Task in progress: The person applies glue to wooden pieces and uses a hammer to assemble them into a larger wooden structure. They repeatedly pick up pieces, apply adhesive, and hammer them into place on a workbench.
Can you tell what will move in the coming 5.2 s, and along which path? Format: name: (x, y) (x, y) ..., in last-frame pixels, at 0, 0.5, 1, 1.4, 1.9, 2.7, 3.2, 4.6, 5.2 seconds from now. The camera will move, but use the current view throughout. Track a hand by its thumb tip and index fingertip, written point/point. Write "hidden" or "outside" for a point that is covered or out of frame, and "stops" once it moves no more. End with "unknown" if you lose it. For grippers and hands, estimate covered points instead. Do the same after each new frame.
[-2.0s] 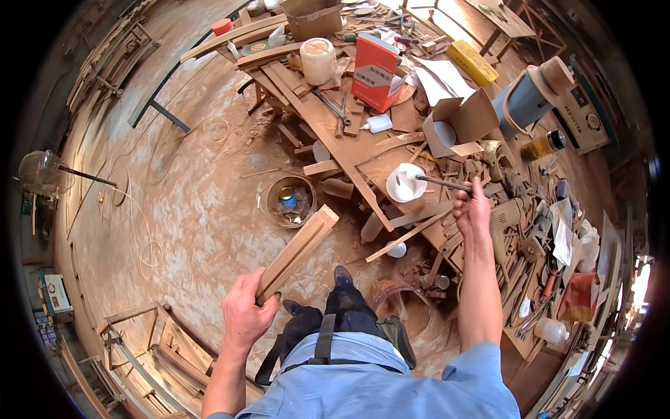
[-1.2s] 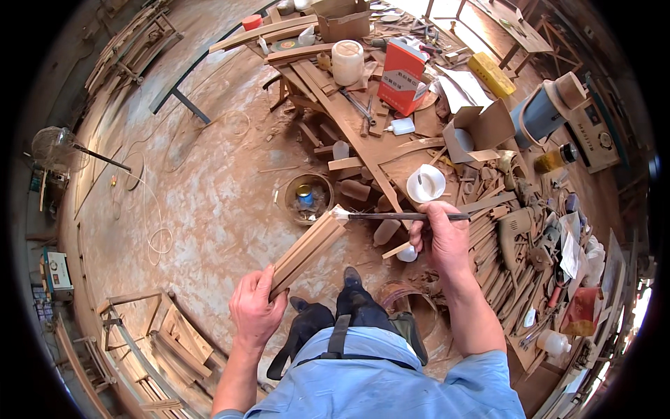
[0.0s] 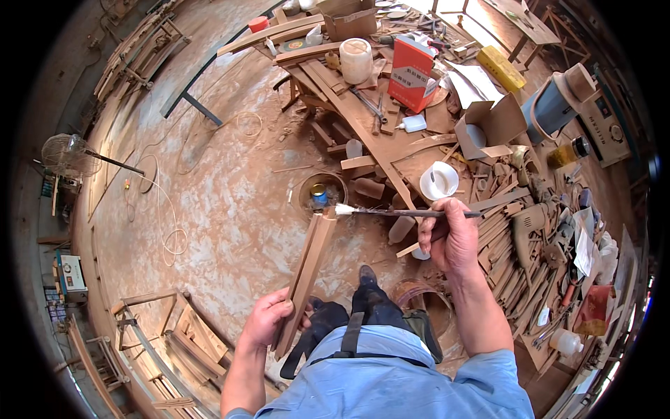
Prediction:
long-handled glue brush: (408, 213) (395, 220) (417, 213) (378, 216) (479, 185) (476, 177) (397, 228) (396, 227) (353, 246)
grooved wooden rail: (306, 279) (303, 285) (259, 268) (284, 268) (218, 259) (239, 243) (245, 246) (231, 249) (234, 254)
left hand: (290, 304)/(305, 294) (281, 309)/(303, 300) (244, 283)/(284, 282) (269, 282)/(298, 282) (210, 262)/(220, 244) (241, 250)/(240, 234) (253, 260)/(243, 233) (243, 245)/(238, 247) (237, 250)/(240, 250)
right hand: (453, 197)/(435, 207) (438, 203)/(422, 214) (468, 210)/(450, 213) (403, 224)/(390, 221) (492, 184)/(486, 185) (506, 175)/(499, 181) (423, 206)/(416, 215) (421, 212)/(415, 217) (369, 239)/(366, 241)

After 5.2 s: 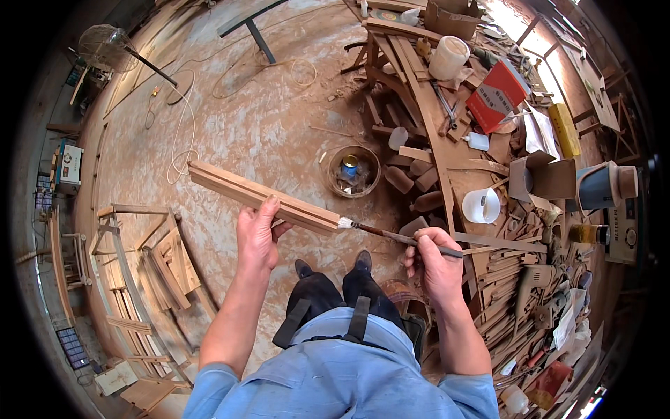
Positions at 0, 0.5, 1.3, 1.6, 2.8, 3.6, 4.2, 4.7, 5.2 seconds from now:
long-handled glue brush: (401, 238) (395, 245) (370, 252) (374, 245) (284, 227) hidden hidden hidden hidden
grooved wooden rail: (266, 199) (269, 210) (269, 210) (260, 215) (188, 322) (134, 286) (133, 268) hidden hidden
left hand: (273, 196)/(272, 197) (263, 195)/(269, 200) (259, 196)/(268, 203) (257, 203)/(265, 207) (202, 336)/(194, 333) (142, 294)/(138, 295) (137, 276)/(131, 274) (113, 204)/(114, 216) (105, 203)/(109, 204)
right hand: (420, 237)/(414, 238) (410, 257)/(407, 255) (378, 268)/(381, 262) (386, 259)/(385, 255) (290, 229)/(301, 221) (252, 170)/(270, 163) (178, 166)/(186, 172) (178, 171)/(188, 176) (178, 189)/(198, 181)

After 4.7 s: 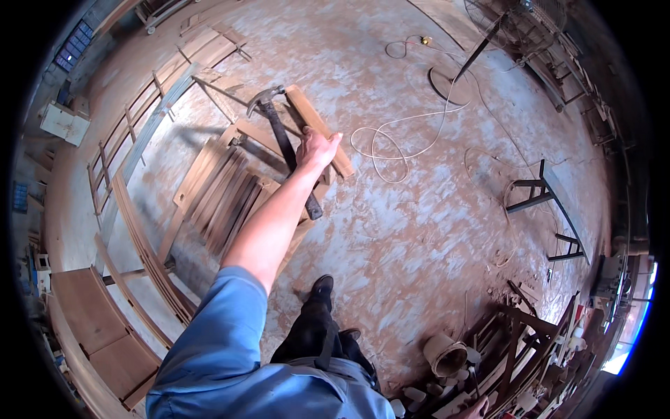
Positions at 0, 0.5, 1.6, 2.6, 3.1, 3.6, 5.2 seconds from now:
plain wooden rail with tenons: (318, 130) (340, 138) (489, 410) outside outside outside outside
left hand: (338, 135)/(307, 132) (347, 138)/(343, 138) (480, 411)/(492, 394) outside outside outside outside
right hand: (485, 394)/(479, 395) outside/(481, 418) outside outside outside outside outside

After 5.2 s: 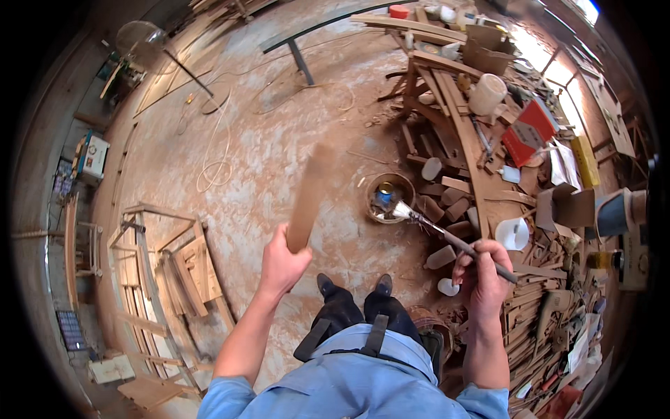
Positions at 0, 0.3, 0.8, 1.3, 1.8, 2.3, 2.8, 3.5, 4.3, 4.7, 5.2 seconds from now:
long-handled glue brush: (455, 241) (448, 240) (436, 250) (460, 243) (439, 253) (442, 256) (545, 244) (523, 251) hidden hidden hidden
plain wooden rail with tenons: (307, 201) (345, 238) (352, 245) (335, 249) (332, 248) (331, 248) (341, 235) (290, 262) (196, 393) (151, 370) (150, 390)
left hand: (309, 246)/(298, 229) (329, 275)/(320, 254) (331, 282)/(326, 261) (315, 265)/(323, 246) (314, 259)/(328, 242) (313, 261)/(326, 243) (314, 258)/(324, 237) (293, 284)/(294, 273) (194, 396)/(198, 385) (181, 413)/(181, 408) (172, 398)/(165, 394)
right hand: (479, 252)/(472, 246) (456, 254)/(454, 248) (440, 263)/(441, 254) (467, 250)/(463, 247) (441, 262)/(443, 255) (444, 259)/(445, 257) (555, 247)/(548, 249) (454, 268)/(450, 269) (197, 399)/(188, 377) (145, 368)/(145, 362) (147, 400)/(138, 385)

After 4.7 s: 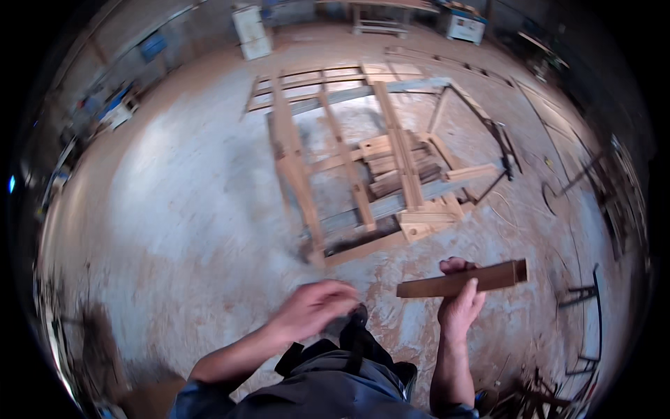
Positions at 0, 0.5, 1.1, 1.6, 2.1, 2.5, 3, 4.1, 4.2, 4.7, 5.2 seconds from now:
plain wooden rail with tenons: (463, 281) (372, 193) (265, 118) (231, 101) (202, 102) (178, 86) (244, 40) (279, 36) (279, 37) (277, 38) (272, 38)
black claw hammer: (500, 148) (500, 148) (507, 157) (507, 158) (518, 129) (477, 203) (383, 173) (316, 93) stops
left hand: (349, 305)/(354, 295) (351, 254)/(348, 229) (251, 127)/(230, 125) (213, 98)/(210, 100) (179, 98)/(183, 92) (181, 92)/(181, 84) (264, 62)/(261, 49) (280, 73)/(284, 65) (279, 76)/(283, 67) (276, 79)/(285, 66) (274, 76)/(280, 69)
right hand: (474, 276)/(466, 260) (362, 216)/(379, 182) (510, 186)/(521, 184) (506, 179)/(512, 184) (510, 151)/(507, 160) (472, 206)/(465, 218) (361, 219)/(380, 224) (291, 124)/(300, 132) stops

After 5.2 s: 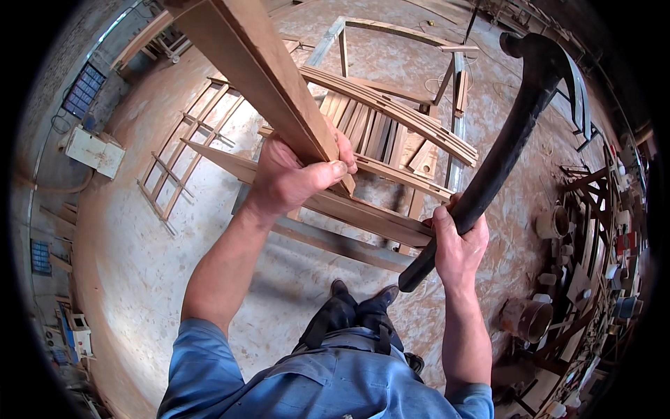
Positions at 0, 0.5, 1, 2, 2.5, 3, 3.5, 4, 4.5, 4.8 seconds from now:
plain wooden rail with tenons: (272, 89) (307, 94) (330, 120) (337, 164) stops
black claw hammer: (502, 155) (502, 150) (497, 151) hidden (505, 169) (497, 157) (502, 147) (440, 184) (428, 216) (447, 283)
left hand: (336, 167)/(338, 145) (346, 185)/(345, 160) (327, 202)/(335, 168) (336, 191)/(335, 171) (334, 193)/(334, 178) (336, 191)/(340, 166) (338, 192)/(335, 178) (334, 192)/(332, 173) (331, 197)/(340, 157) (296, 200)/(300, 171)
right hand: (437, 207)/(449, 205) (438, 204)/(449, 203) (436, 204)/(446, 201) (637, 158)/(606, 128) (501, 240)/(527, 227) (499, 240)/(525, 235) (483, 227)/(498, 237) (454, 233)/(478, 232) (442, 257)/(467, 248) (412, 310)/(439, 300)

